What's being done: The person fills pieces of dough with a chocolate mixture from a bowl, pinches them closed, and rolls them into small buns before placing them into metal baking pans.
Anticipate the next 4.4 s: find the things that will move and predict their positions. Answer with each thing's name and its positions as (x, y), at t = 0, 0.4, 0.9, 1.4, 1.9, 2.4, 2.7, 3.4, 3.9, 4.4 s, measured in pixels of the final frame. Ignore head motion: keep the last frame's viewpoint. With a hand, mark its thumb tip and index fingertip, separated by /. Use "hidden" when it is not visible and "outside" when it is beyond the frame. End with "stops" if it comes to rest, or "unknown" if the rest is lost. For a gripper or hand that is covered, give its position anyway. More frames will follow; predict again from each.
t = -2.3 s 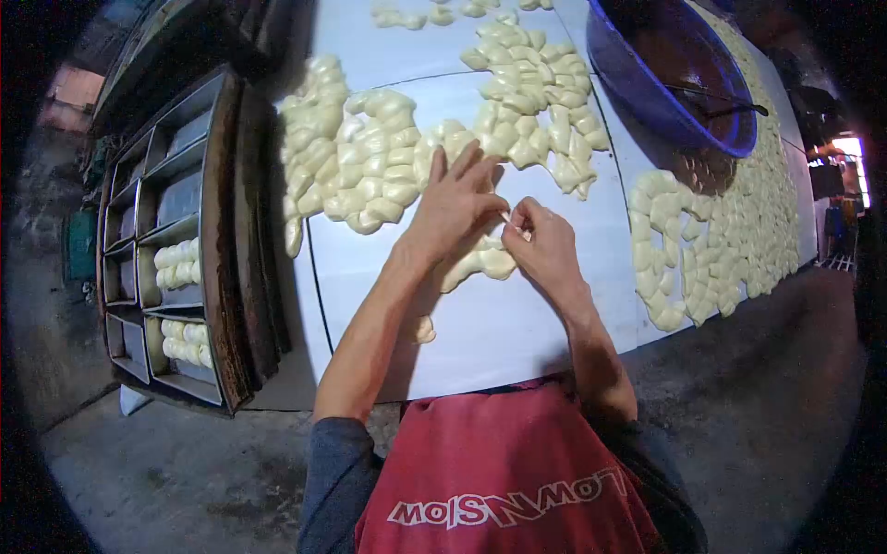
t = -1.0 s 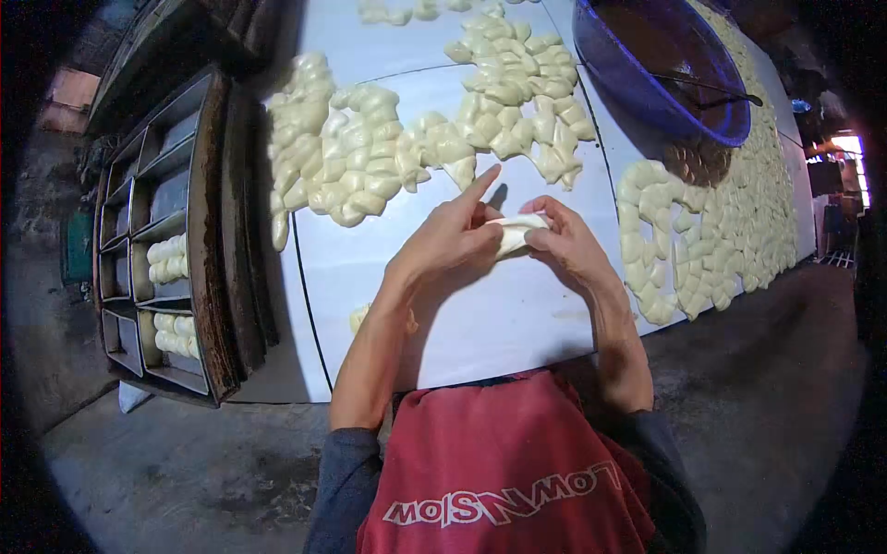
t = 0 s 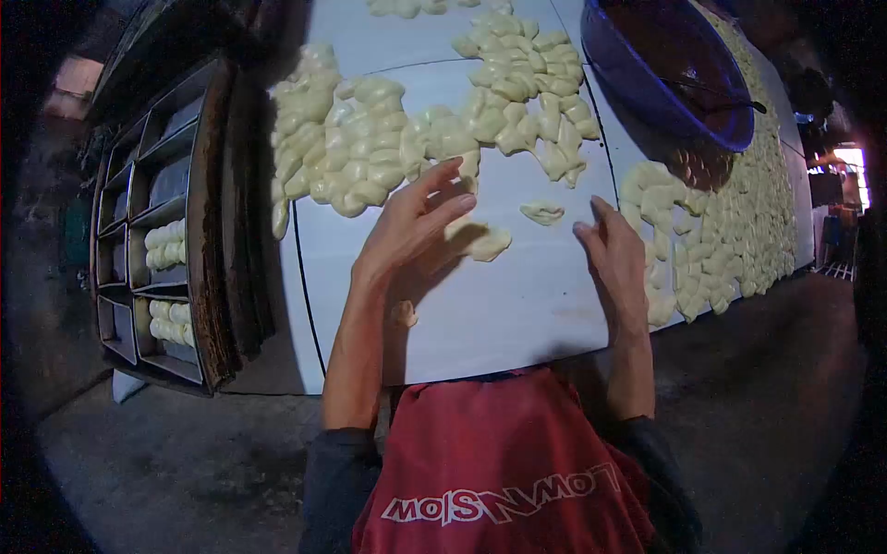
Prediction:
pale dough piece: (488, 244) (479, 243) (496, 245) (668, 338) hidden hidden hidden hidden (538, 259) (538, 259)
pale dough piece: hidden hidden hidden hidden (459, 239) (462, 247) (484, 244) (465, 214) stops
pale dough piece: hidden hidden hidden hidden hidden hidden hidden (435, 252) (441, 261) (419, 268)
left hand: (470, 208)/(458, 170) (461, 237)/(467, 215) (474, 259)/(485, 226) (472, 258)/(486, 221) (443, 258)/(414, 234) (469, 267)/(447, 220) (475, 264)/(460, 251) (416, 246)/(391, 197) (428, 276)/(424, 259) (408, 275)/(418, 261)
right hand: (592, 221)/(592, 210) (472, 256)/(493, 233) (483, 250)/(488, 240) (667, 331)/(656, 295) (499, 237)/(505, 219) (460, 225)/(455, 216) (475, 242)/(478, 238) (489, 229)/(497, 207) (454, 268)/(451, 250) (438, 275)/(434, 260)

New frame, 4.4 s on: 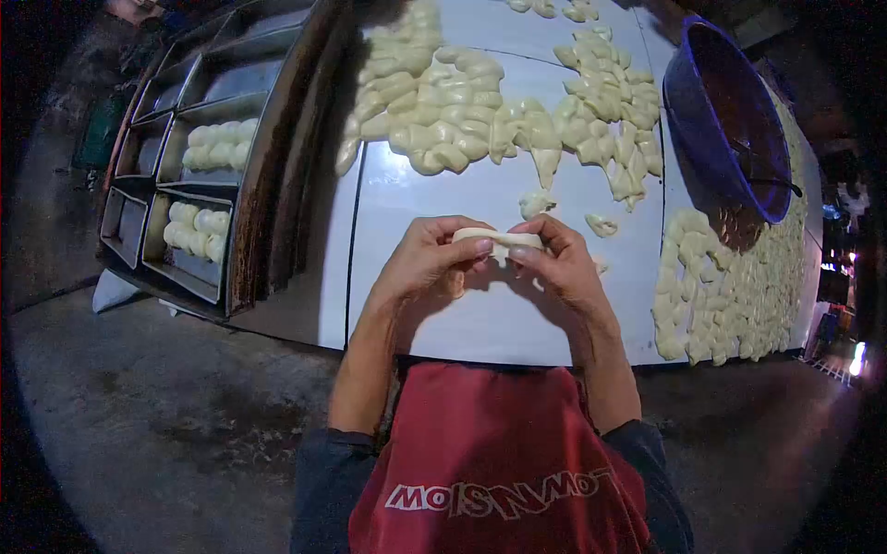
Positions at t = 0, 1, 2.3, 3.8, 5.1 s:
pale dough piece: (496, 241) (569, 237) (757, 167) (567, 205) (520, 280)
left hand: (488, 244)/(494, 235) (483, 259)/(480, 185) (680, 268)/(677, 231) (572, 210)/(567, 201) (514, 267)/(513, 242)
right hand: (514, 252)/(510, 238) (593, 240)/(574, 217) (765, 163)/(761, 154) (573, 225)/(576, 212) (536, 271)/(536, 266)

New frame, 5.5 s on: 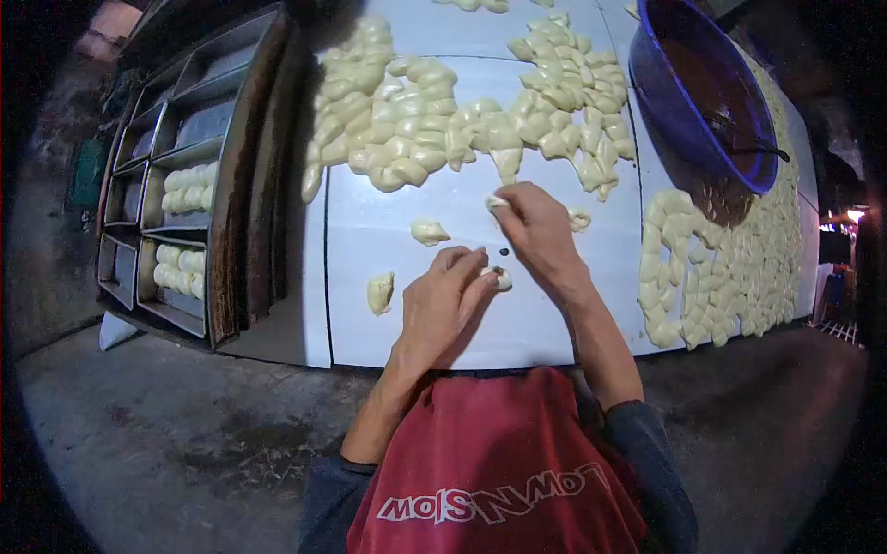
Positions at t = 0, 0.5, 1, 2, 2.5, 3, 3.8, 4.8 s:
pale dough piece: (496, 204) (506, 228) (570, 234) (641, 185) (690, 125) (711, 111) (517, 179) (522, 205)
left hand: (490, 278)/(480, 252) (500, 244)/(496, 231) (592, 250)/(557, 175) (381, 251)/(343, 218) (422, 246)/(397, 214) (491, 211)/(479, 183) (512, 189)/(510, 178) (515, 207)/(518, 196)
right hand: (502, 213)/(501, 198) (514, 232)/(507, 218) (570, 239)/(571, 214) (660, 158)/(654, 157) (685, 123)/(684, 121) (712, 81)/(707, 84) (523, 208)/(525, 185) (525, 217)/(533, 203)

